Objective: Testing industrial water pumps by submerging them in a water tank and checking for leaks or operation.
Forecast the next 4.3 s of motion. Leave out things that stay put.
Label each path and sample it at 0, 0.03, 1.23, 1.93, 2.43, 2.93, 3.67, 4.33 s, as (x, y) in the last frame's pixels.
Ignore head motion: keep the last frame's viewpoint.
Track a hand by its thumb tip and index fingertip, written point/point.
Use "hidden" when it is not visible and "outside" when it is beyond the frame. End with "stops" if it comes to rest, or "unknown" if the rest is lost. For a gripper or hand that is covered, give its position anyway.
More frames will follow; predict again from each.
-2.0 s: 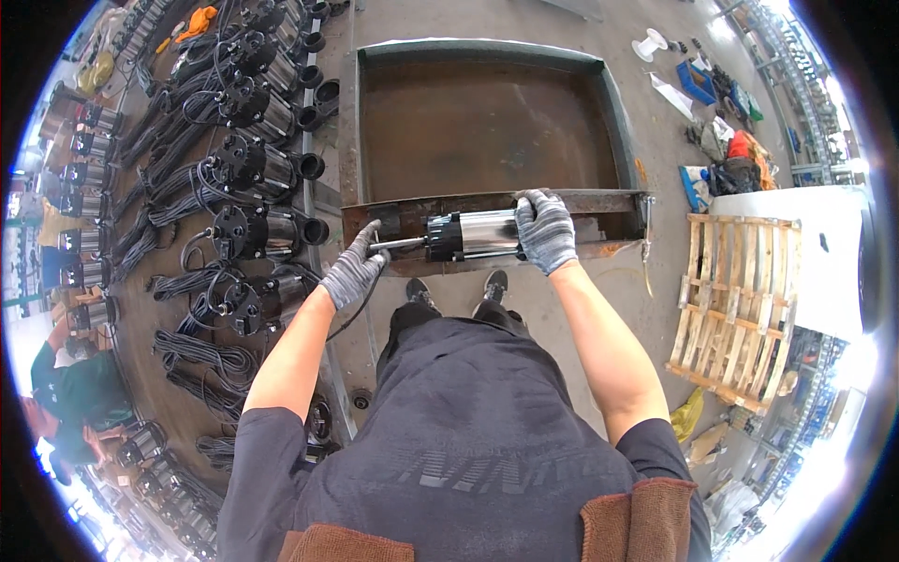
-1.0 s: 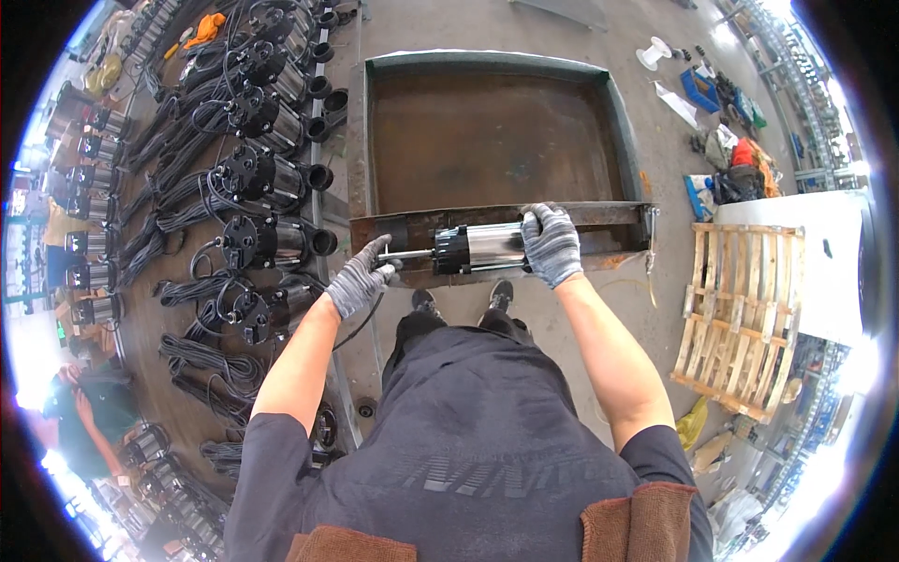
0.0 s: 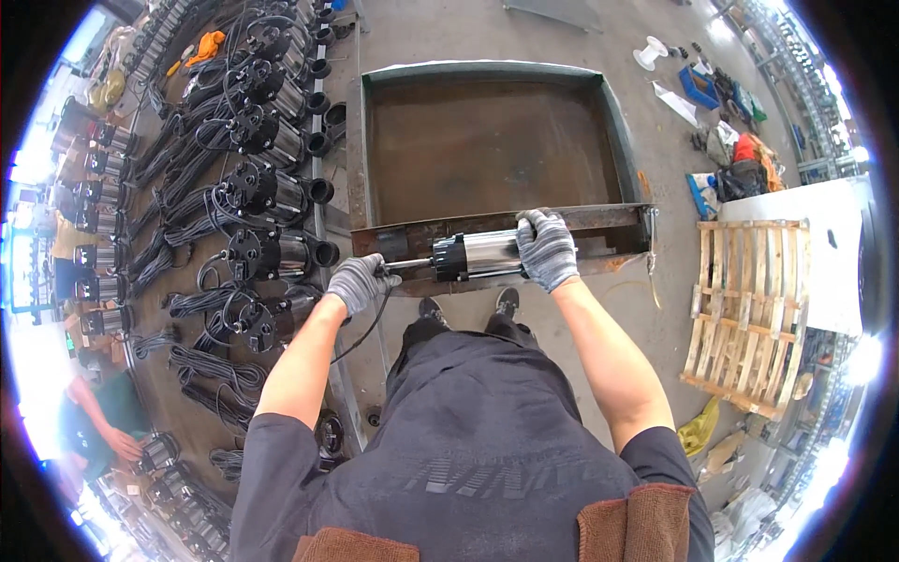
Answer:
steel and black submersible pump: (485, 254) (485, 254) (510, 249) (510, 249) (485, 252) stops
air hose with metal nozzle: (653, 237) (653, 237) (646, 234) (508, 269) (380, 313) (368, 310) (366, 308) (363, 316)
left hand: (398, 279)/(383, 271) (400, 279)/(382, 271) (365, 289)/(348, 267) (494, 260)/(479, 231) (338, 256)/(350, 262) (363, 251)/(368, 263) (366, 252)/(371, 265) (371, 254)/(375, 265)
right hand: (524, 219)/(524, 218) (525, 219)/(524, 218) (641, 246)/(650, 251) (505, 294)/(502, 279) (516, 237)/(515, 225) (512, 228)/(511, 224) (515, 232)/(511, 226) (511, 231)/(506, 219)

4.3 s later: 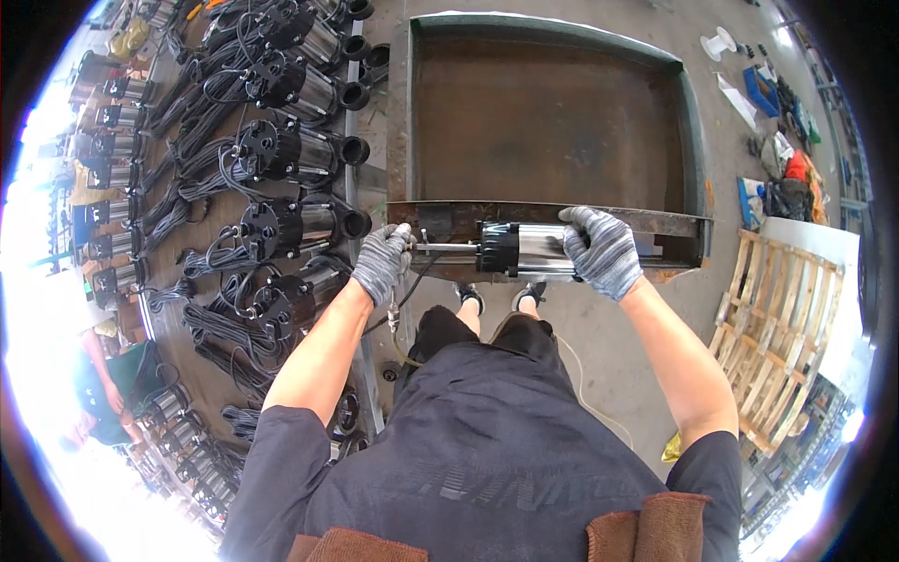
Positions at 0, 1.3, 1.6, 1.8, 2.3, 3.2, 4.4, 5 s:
steel and black submersible pump: (534, 250) (532, 246) (532, 246) (532, 246) (586, 234) (543, 157) (525, 151) (525, 151)
air hose with metal nozzle: (393, 298) (693, 246) (706, 246) stops
metal air-fill tube with valve: (444, 247) (431, 241) (431, 241) (431, 241) (478, 209) (474, 154) (457, 152) (457, 152)
left hand: (408, 224)/(411, 237) (390, 291)/(372, 278) (408, 326)/(406, 313) (448, 317)/(437, 303) (456, 284)/(468, 260) (444, 174)/(439, 170) (433, 171)/(427, 171) (431, 171)/(423, 171)
right hand: (571, 229)/(568, 214) (683, 267)/(685, 271) (693, 265)/(700, 261) (620, 253)/(629, 226) (638, 213)/(637, 215) (571, 150)/(575, 138) (664, 173)/(666, 177) (660, 177)/(662, 183)

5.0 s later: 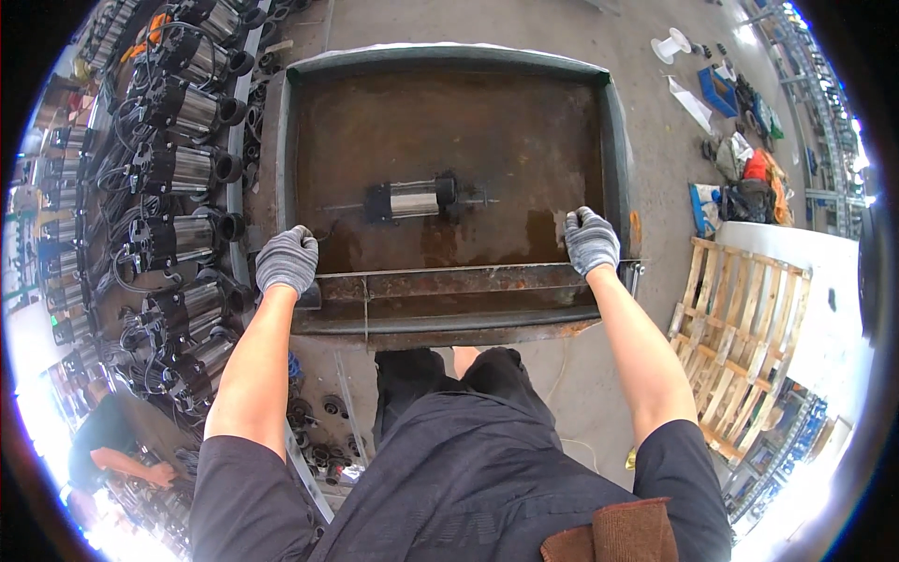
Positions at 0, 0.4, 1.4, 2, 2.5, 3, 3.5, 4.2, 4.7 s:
right hand: (574, 213)/(579, 218) (574, 213)/(580, 217) (574, 214)/(579, 218) (573, 215)/(579, 219) (575, 214)/(580, 218) (578, 211)/(584, 215) (497, 192)/(512, 187) (450, 193)/(464, 179) (450, 190)/(466, 177)

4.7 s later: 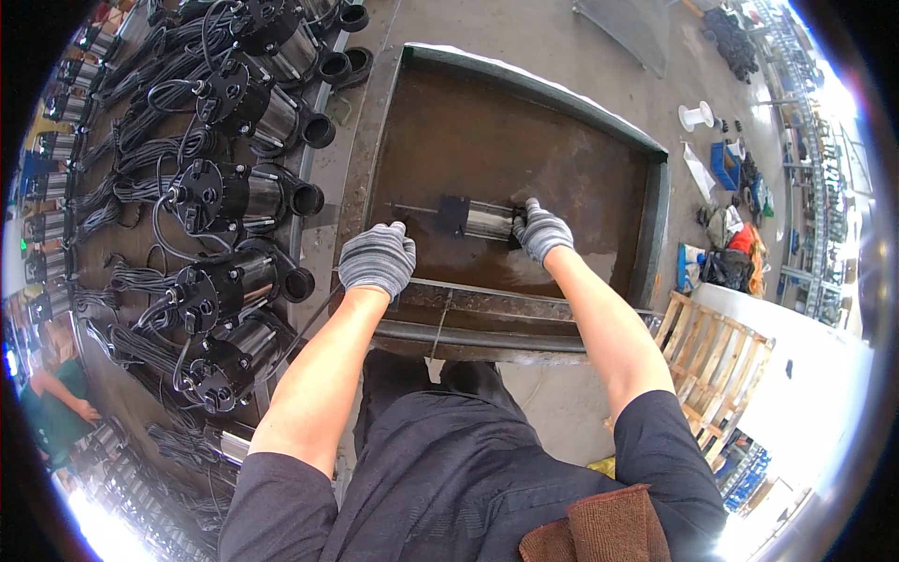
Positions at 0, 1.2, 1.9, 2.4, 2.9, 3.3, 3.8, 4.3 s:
steel and black submersible pump: (486, 219) (537, 326) (482, 336) stops
metal air-fill tube with valve: (416, 208) (422, 297) (390, 332) (377, 290) (388, 297) (394, 293) (389, 288) (393, 299)
left hand: (404, 241)/(395, 234) (263, 331)/(277, 311) (355, 377)/(341, 363) (366, 275)/(367, 288) (372, 310)/(373, 290) (379, 278)/(382, 287) (379, 274)/(380, 282) (372, 310)/(374, 290)
right hand: (520, 218)/(533, 209) (587, 310)/(586, 303) (521, 337)/(526, 323) (525, 326)/(527, 320) stops

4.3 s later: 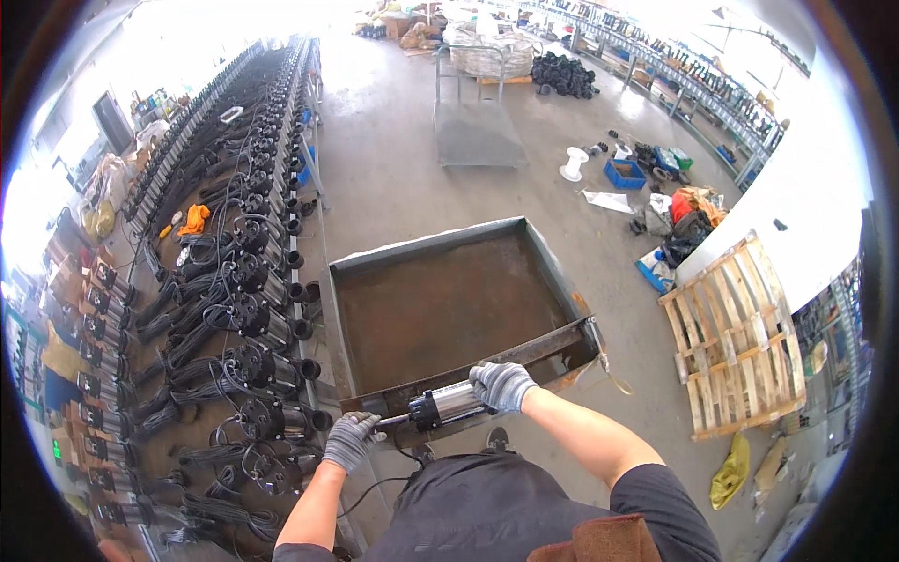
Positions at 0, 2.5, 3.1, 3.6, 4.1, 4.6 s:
metal air-fill tube with valve: (392, 420) (372, 406) stops
left hand: (380, 432)/(376, 418) (436, 427)/(403, 417) stops
right hand: (477, 384)/(478, 380) (508, 392)/(511, 383) (508, 385)/(502, 384) (511, 393)/(504, 387) (508, 372)/(504, 383) (509, 397)/(492, 389)

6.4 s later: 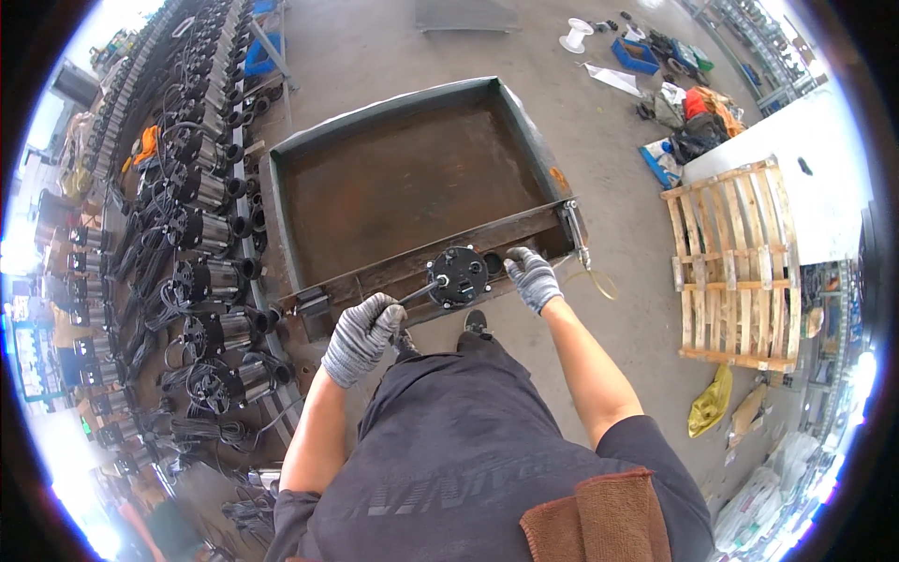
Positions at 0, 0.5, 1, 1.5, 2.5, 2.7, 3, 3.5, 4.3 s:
steel and black submersible pump: (458, 277) (399, 291) (454, 277) (462, 269) (389, 335) (384, 357) (333, 405) (271, 433) (248, 379)
coiled black power cable: hidden hidden hidden hidden (207, 422) (203, 422) (187, 429) (172, 440) (172, 440)
left hand: (399, 308)/(402, 317) (299, 320)/(309, 332) (368, 304)/(374, 316) (376, 324)/(375, 331) (266, 447)/(256, 419) (251, 431)/(246, 412) (223, 418)/(214, 408) (152, 445)/(151, 456) (199, 371)/(224, 370)
right hand: (509, 261)/(512, 252) (437, 267)/(443, 254) (488, 259)/(487, 248) (493, 260)/(486, 248) (381, 348)/(377, 323) (380, 353)/(358, 342) (322, 397)/(314, 396) (267, 445)/(286, 436) (328, 356)/(334, 358)

